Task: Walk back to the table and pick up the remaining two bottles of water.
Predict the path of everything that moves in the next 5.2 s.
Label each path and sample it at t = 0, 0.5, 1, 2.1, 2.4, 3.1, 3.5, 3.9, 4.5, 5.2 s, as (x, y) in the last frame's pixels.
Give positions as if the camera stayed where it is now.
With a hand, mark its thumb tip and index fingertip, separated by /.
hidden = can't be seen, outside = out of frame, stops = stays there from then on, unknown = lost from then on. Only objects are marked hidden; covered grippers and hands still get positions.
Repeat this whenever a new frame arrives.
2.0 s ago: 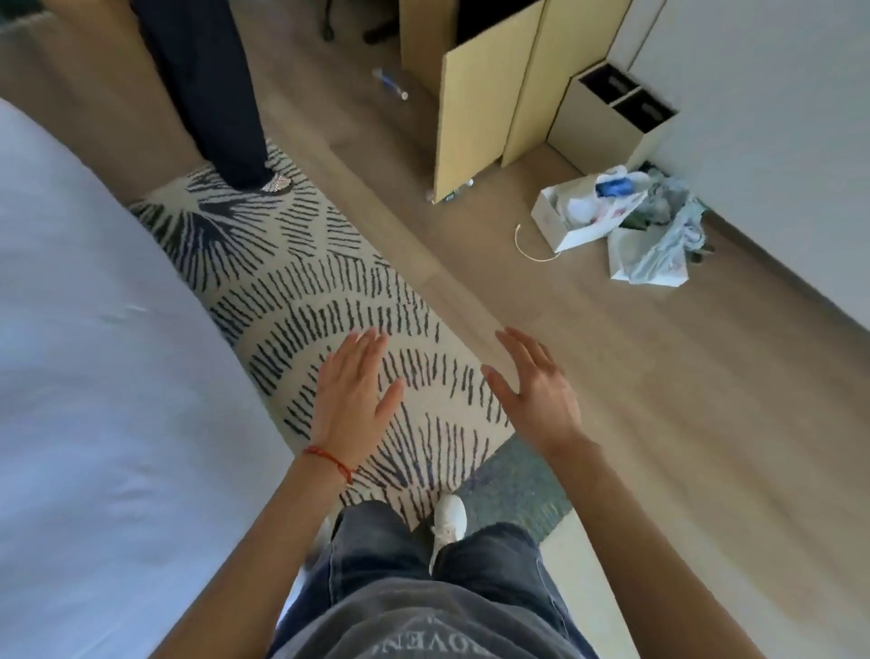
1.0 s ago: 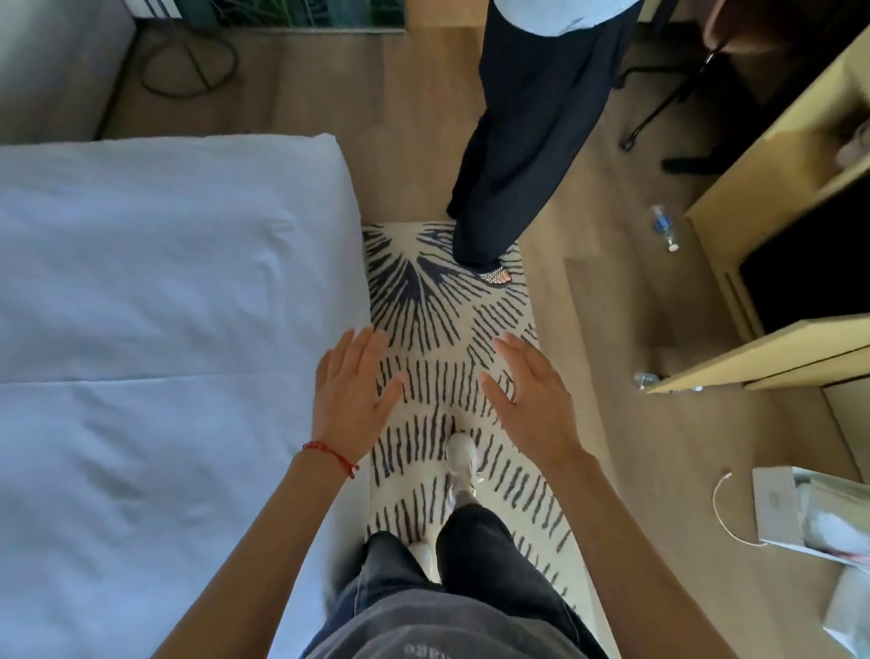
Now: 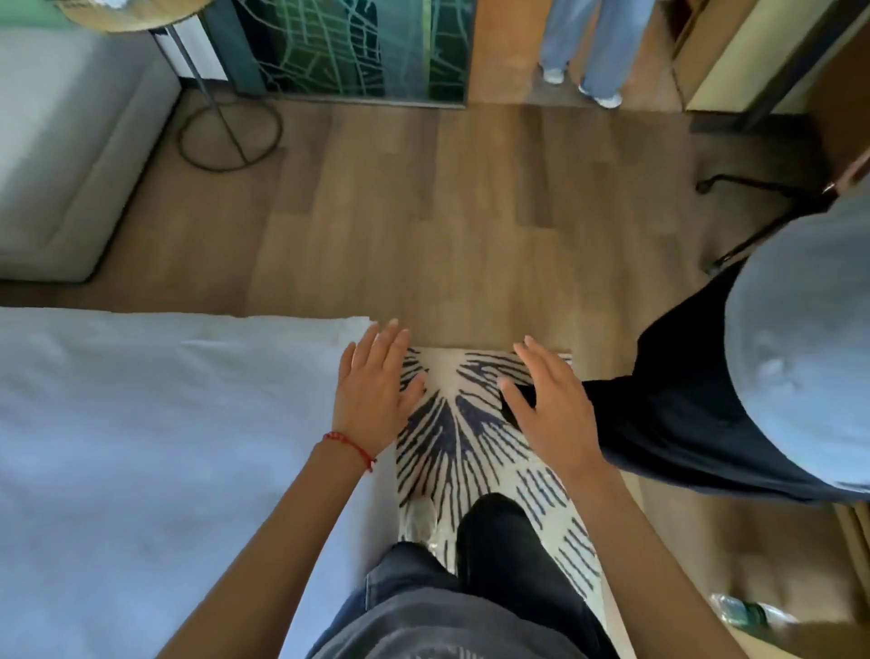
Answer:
left hand: (419, 370)/(401, 333) (450, 190)/(436, 169) (494, 69)/(487, 47) outside outside outside outside outside outside outside
right hand: (502, 378)/(515, 341) (519, 199)/(531, 183) (557, 70)/(569, 61) outside outside outside outside outside outside outside

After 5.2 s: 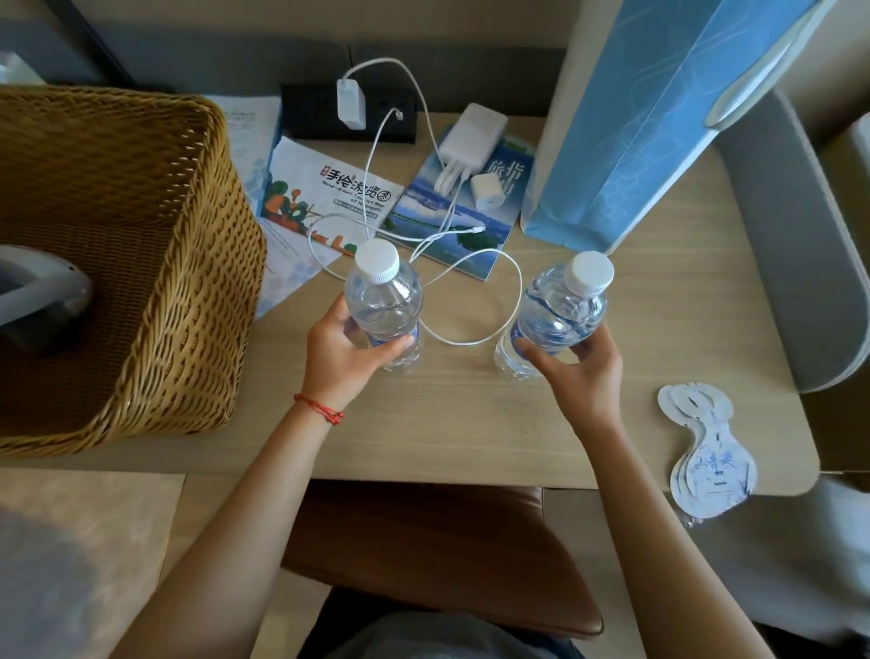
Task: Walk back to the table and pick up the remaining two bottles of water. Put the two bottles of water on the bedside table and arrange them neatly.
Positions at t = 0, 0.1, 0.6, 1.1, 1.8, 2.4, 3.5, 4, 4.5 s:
clear water bottle with blue label: (386, 307) (385, 308) (383, 407) (372, 462) (358, 634) outside outside hidden hidden
clear water bottle with blue label: (552, 315) (552, 318) (537, 397) (530, 470) outside outside hidden hidden hidden
left hand: (411, 339)/(386, 293) (416, 342)/(389, 298) (397, 404)/(391, 384) (382, 455)/(386, 445) (372, 656)/(365, 642) outside unknown
right hand: (514, 341)/(552, 305) (514, 345)/(548, 310) (524, 388)/(532, 381) (524, 450)/(516, 462) outside outside unknown

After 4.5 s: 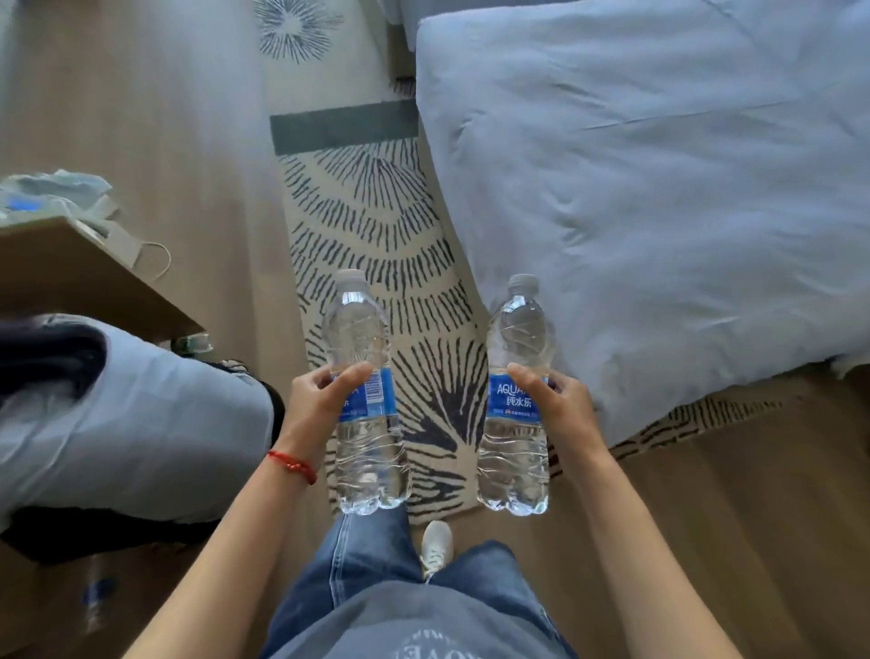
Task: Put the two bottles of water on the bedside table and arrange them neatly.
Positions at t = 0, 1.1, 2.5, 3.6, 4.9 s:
clear water bottle with blue label: (363, 393) outside outside outside outside
clear water bottle with blue label: (517, 397) outside outside outside outside
left hand: (383, 369)/(370, 374) outside/(307, 0) outside outside outside
right hand: (504, 369)/(503, 378) outside outside outside outside

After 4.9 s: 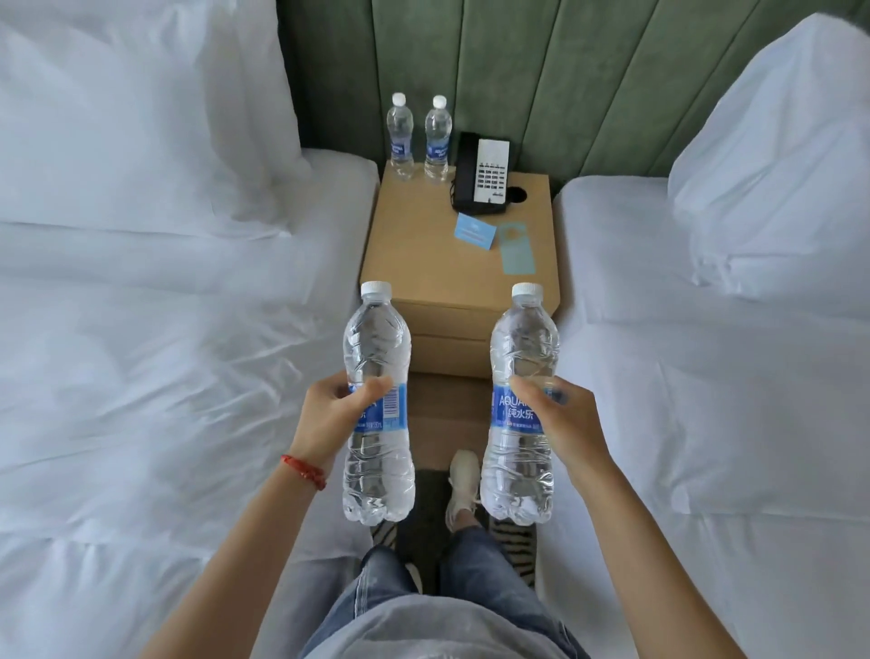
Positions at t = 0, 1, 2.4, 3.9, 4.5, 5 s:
clear water bottle with blue label: (377, 405) (381, 149) (399, 163) (397, 176) (395, 172) (395, 165)
clear water bottle with blue label: (522, 405) (464, 136) (444, 163) (438, 169) (437, 167) (437, 159)
left hand: (393, 384)/(383, 397) (389, 139)/(384, 130) (410, 170)/(398, 156) (405, 188)/(398, 173) (403, 186)/(397, 170) (404, 180)/(397, 164)
right hand: (508, 383)/(514, 396) (454, 135)/(459, 128) (430, 175)/(443, 161) (426, 188)/(435, 167) (425, 185)/(435, 166) (425, 178)/(434, 160)

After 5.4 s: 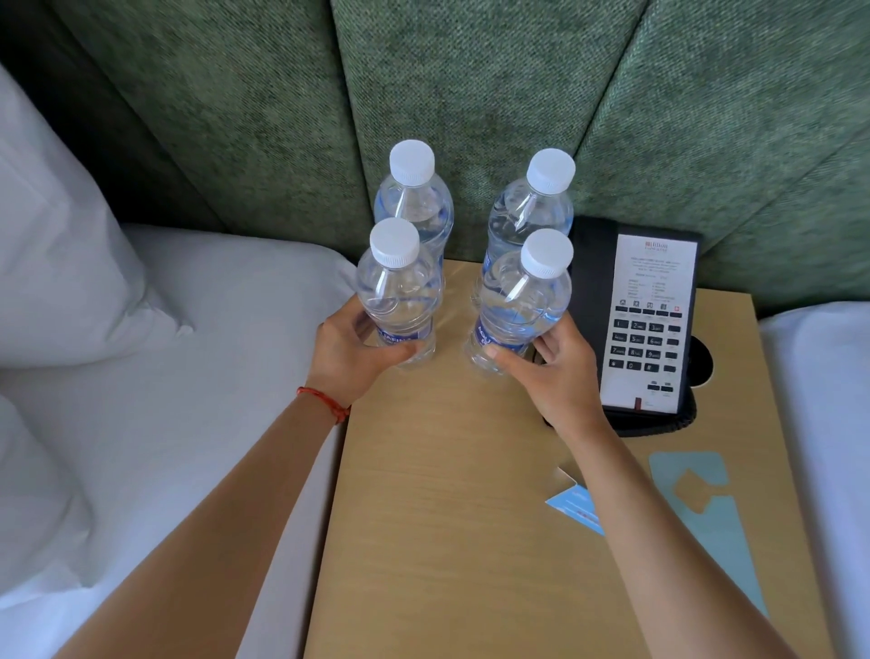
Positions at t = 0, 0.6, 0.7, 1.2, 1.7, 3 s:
clear water bottle with blue label: (400, 295) (416, 298) (419, 300) stops
clear water bottle with blue label: (519, 303) (504, 306) stops
clear water bottle with blue label: (413, 211) (413, 211) (413, 211) (413, 211) (414, 211) (435, 207)
clear water bottle with blue label: (529, 219) (529, 219) (529, 219) (529, 219) (529, 217) (512, 213)
left hand: (421, 347)/(404, 299) (434, 350)/(418, 301) (436, 352)/(420, 301) (433, 364)/(416, 297) (404, 274)/(394, 217) (372, 277)/(376, 245)
right hand: (483, 353)/(513, 306) (472, 356)/(499, 304) (469, 357)/(496, 306) (495, 367)/(522, 301) (524, 298)/(543, 245) (550, 294)/(555, 267)

